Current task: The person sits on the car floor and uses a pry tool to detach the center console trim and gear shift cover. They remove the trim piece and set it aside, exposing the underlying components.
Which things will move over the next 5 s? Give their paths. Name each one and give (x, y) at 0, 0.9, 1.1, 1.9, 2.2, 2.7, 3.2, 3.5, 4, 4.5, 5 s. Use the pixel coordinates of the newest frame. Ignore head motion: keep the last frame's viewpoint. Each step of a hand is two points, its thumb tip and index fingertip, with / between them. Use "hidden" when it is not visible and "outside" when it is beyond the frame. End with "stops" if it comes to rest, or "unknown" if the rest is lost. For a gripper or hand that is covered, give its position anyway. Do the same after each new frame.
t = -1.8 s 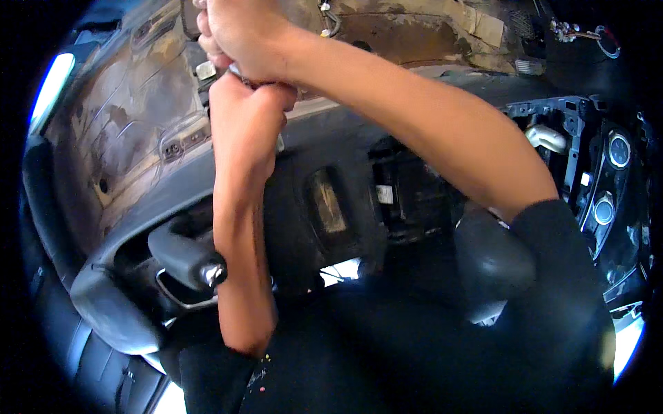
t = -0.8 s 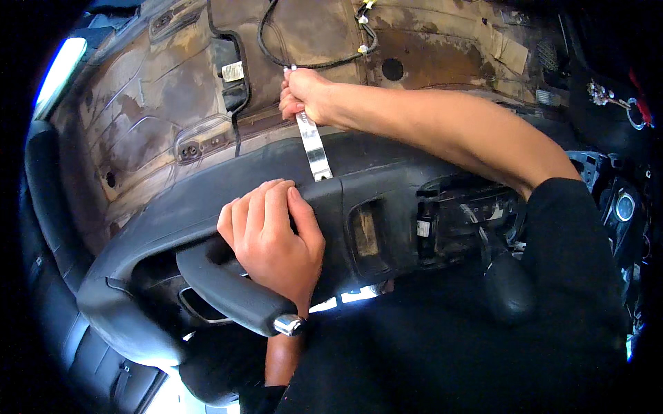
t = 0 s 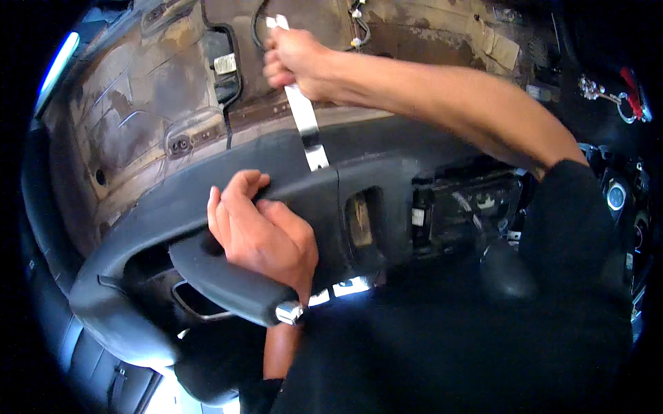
metal pry tool: (298, 100) (212, 109) (244, 84) outside (346, 313) (332, 302) (336, 286) (331, 291) (341, 289) (358, 278) (363, 288)
console trim panel with cup holder: (215, 290) (215, 290) (215, 290) (215, 290) (215, 290) (245, 264) (246, 270) (245, 273) (247, 273) (232, 244) (235, 259)
left hand: (262, 206)/(258, 176) (297, 186)/(296, 172) (300, 169)/(296, 166) (320, 186)/(310, 176) (322, 170)/(281, 146) (308, 154)/(286, 142) (315, 177)/(299, 166) (326, 180)/(307, 169) (325, 214)/(329, 174) (232, 290)/(216, 281) (235, 302)/(213, 303)
right hand: (273, 32)/(268, 49) (112, 75)/(163, 117) outside/(196, 74) outside (348, 317)/(351, 300) (324, 273)/(324, 262) (311, 296)/(319, 269) (307, 304)/(320, 268) (320, 291)/(327, 269) (334, 272)/(341, 262) (335, 282)/(343, 269)

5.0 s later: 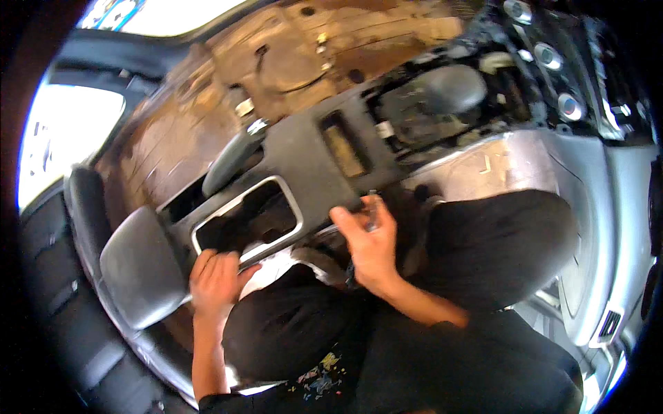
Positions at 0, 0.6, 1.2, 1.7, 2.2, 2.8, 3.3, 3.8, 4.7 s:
metal pry tool: (370, 217) (370, 234) (371, 238) (368, 240) (371, 215) (365, 211) (368, 208) (377, 219) outside
console trim panel with cup holder: (254, 207) (258, 217) (257, 214) (255, 214) (253, 217) (252, 218) (253, 220) (224, 224) (116, 155)
black padded armrest lid: (143, 267) (143, 267) (143, 267) (143, 267) (150, 278) (97, 313) (88, 341) stops
left hand: (258, 267)/(236, 263) (232, 279)/(230, 269) (218, 284)/(176, 312) (208, 293)/(199, 305) (178, 252)/(147, 226) (83, 322)/(49, 302) (182, 234)/(181, 257) (120, 240)/(113, 289) (56, 280)/(67, 267)
right hand: (338, 210)/(346, 202) (348, 205)/(357, 194) (351, 197)/(357, 190) (345, 192)/(361, 184) (338, 208)/(343, 202) (336, 208)/(336, 199) (339, 203)/(338, 208) (347, 208)/(351, 211) outside/(241, 1)

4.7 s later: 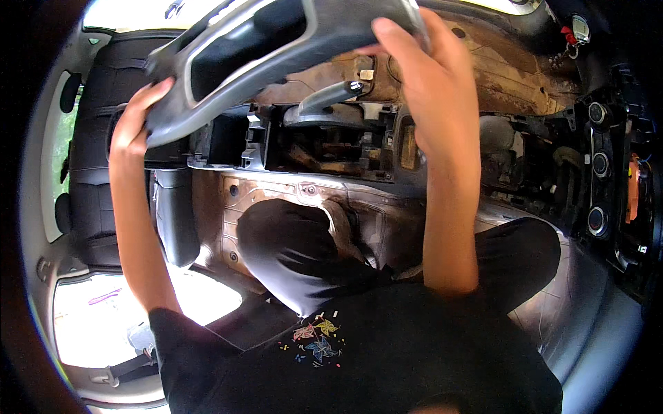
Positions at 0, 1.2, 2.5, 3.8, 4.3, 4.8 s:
metal pry tool: (417, 26) (315, 161) (344, 154) (259, 136) (228, 132) (217, 122)
console trim panel with cup holder: (264, 47) (249, 228) (212, 191) stops
left hand: (166, 83)/(177, 83) (238, 264)/(240, 263) (266, 207)/(270, 195) (247, 160)/(242, 153) (225, 149)/(217, 144) (205, 146)/(199, 139)
right hand: (378, 25)/(367, 15) (309, 156)/(318, 167) (319, 118)/(304, 153) unknown

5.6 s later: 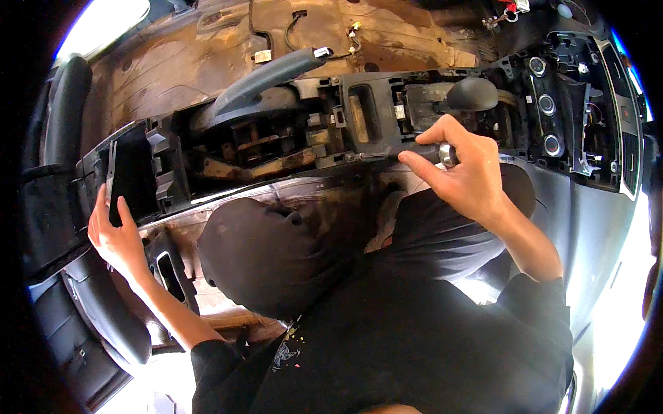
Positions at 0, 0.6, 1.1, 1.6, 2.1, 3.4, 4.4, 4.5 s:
metal pry tool: (111, 194) (108, 208) stops
cordless power screwdriver: (430, 154) (399, 137) (391, 152) (405, 135) (406, 147) (418, 147) (387, 159) (386, 154)
left hand: (116, 198)/(105, 188) (286, 201)/(262, 139) (380, 168)/(378, 150) (385, 160)/(376, 139) (380, 165)/(377, 132) (381, 164)/(381, 121) (381, 168)/(373, 147) (384, 164)/(373, 140)
right hand: (407, 158)/(429, 143) (386, 151)/(404, 133) (375, 182)/(370, 143) (414, 146)/(399, 132) (432, 155)/(424, 142) (425, 135)/(418, 123) (424, 171)/(426, 162) (414, 159)/(414, 149)

